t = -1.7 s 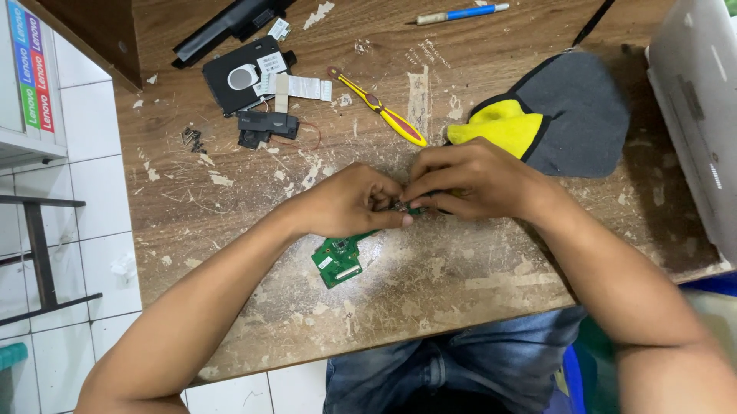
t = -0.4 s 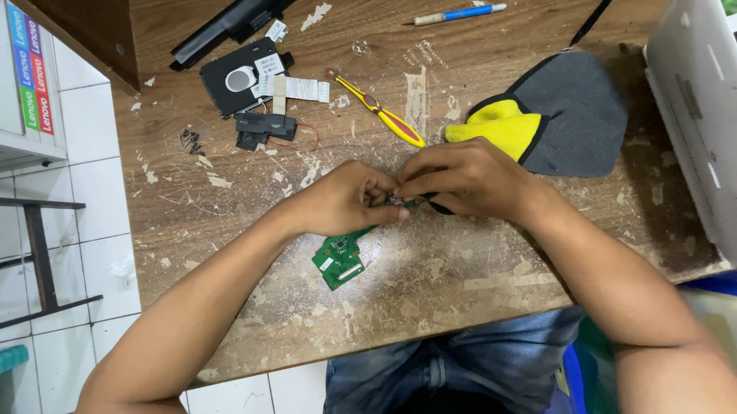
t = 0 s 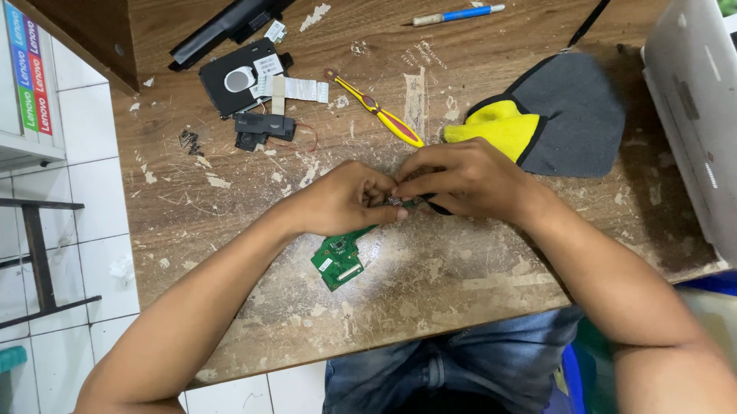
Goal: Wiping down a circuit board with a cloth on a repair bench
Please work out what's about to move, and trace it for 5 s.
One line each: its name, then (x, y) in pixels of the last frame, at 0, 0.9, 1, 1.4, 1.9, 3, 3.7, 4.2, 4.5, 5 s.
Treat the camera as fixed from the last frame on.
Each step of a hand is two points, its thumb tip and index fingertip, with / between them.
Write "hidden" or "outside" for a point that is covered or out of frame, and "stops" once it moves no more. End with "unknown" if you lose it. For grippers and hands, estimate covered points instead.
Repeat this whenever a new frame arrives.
left hand: (402, 216)/(399, 217) (399, 215)/(395, 217) (399, 215)/(395, 217) (401, 216)/(395, 217) (401, 213)/(382, 220) (401, 215)/(398, 215) (404, 219)/(407, 213) (403, 219)/(397, 219) (405, 218)/(388, 221) (404, 216)/(391, 222)
right hand: (420, 190)/(397, 197) (416, 189)/(397, 196) (416, 188)/(397, 195) (416, 186)/(397, 196) (413, 180)/(399, 190) (406, 190)/(400, 196) (403, 184)/(395, 186) (405, 198)/(399, 198) stops

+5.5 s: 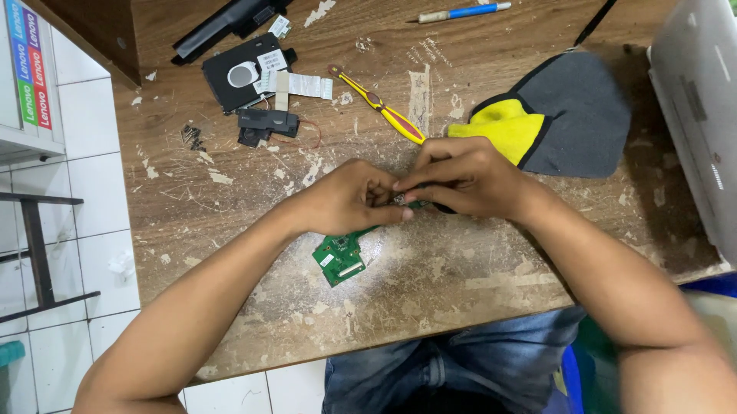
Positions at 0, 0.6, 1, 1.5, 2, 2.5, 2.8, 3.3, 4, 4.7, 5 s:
left hand: (405, 218)/(387, 221) (406, 217)/(393, 220) (407, 218)/(401, 218) (407, 217)/(396, 219) (407, 217)/(405, 214) (407, 221)/(404, 219) (404, 219)/(398, 220) (404, 217)/(405, 213) (408, 217)/(408, 213) (404, 219)/(390, 224) (405, 218)/(391, 223)

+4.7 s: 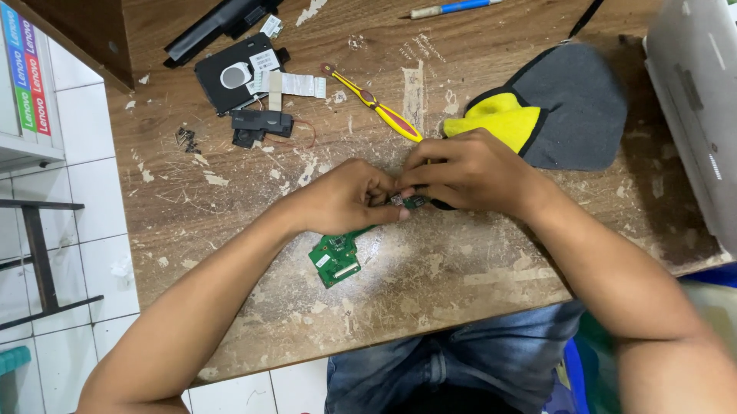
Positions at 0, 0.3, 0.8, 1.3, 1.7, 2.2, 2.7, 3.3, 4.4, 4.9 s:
right hand: (411, 182)/(401, 188) (396, 189)/(402, 183) (400, 187)/(410, 178) (398, 186)/(400, 182) (397, 185)/(399, 180) (399, 181)/(404, 179) (403, 180)/(400, 177) (397, 188)/(399, 184) (395, 184)/(395, 179) (399, 179)/(406, 175)

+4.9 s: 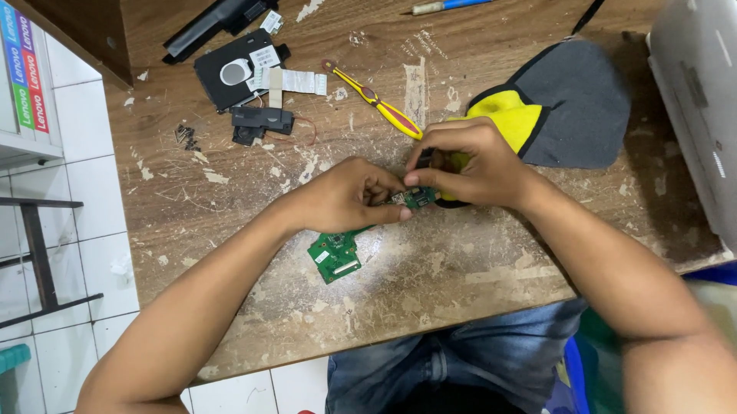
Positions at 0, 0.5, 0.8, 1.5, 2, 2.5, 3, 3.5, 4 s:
right hand: (402, 176)/(408, 172) (398, 189)/(407, 181) (394, 187)/(402, 182) (401, 191)/(412, 188) (399, 185)/(410, 178) (401, 197)/(406, 191) (400, 181)/(403, 173) (399, 198)/(405, 189) (407, 167)/(412, 163)

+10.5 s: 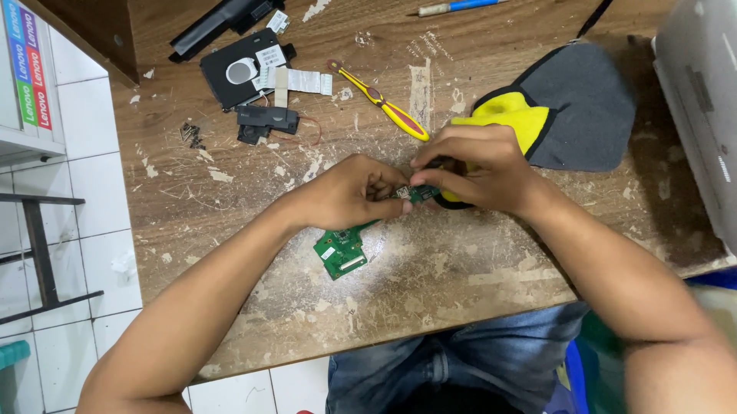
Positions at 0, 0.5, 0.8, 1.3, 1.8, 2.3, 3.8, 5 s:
green circuit board: (349, 235) (349, 234) (346, 236) (346, 236) (345, 237) (344, 239) (362, 225) (357, 225)
left hand: (407, 211)/(408, 210) (407, 212)/(408, 212) (403, 212)/(408, 208) (403, 211)/(408, 209) (407, 211)/(404, 214) (401, 213)/(403, 211) (413, 195)/(380, 199) (410, 190)/(386, 201)
right hand: (401, 175)/(406, 169) (405, 179)/(409, 175) (402, 186)/(405, 187) (402, 183)/(405, 183) (402, 183)/(404, 183) (401, 171)/(402, 167) (468, 178)/(473, 159) (444, 161)/(442, 154)

